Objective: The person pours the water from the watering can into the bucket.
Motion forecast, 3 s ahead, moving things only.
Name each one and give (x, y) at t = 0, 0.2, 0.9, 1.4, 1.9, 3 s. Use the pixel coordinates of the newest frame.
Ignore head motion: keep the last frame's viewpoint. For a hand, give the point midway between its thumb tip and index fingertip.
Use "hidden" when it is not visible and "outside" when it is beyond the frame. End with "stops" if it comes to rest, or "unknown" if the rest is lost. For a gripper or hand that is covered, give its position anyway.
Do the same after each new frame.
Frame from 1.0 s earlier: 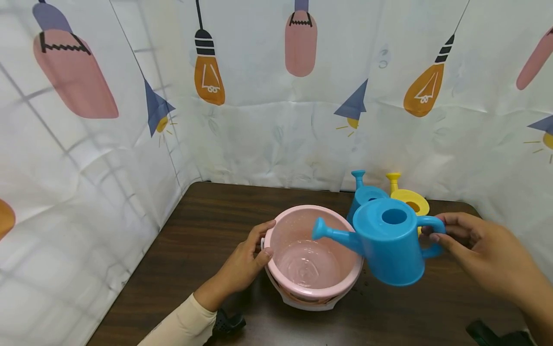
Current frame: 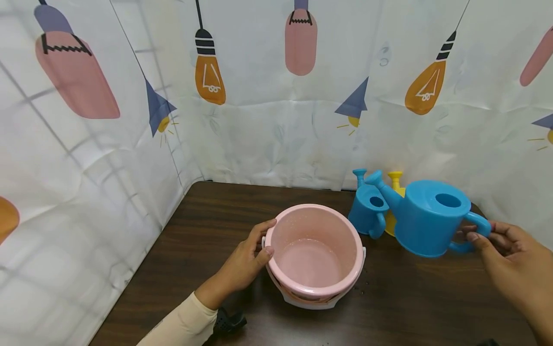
large blue watering can: (431, 219) (438, 216) (460, 203) (473, 198) (469, 202) (447, 214)
right hand: (480, 231) (483, 229) (499, 224) (516, 218) (497, 222) (462, 231)

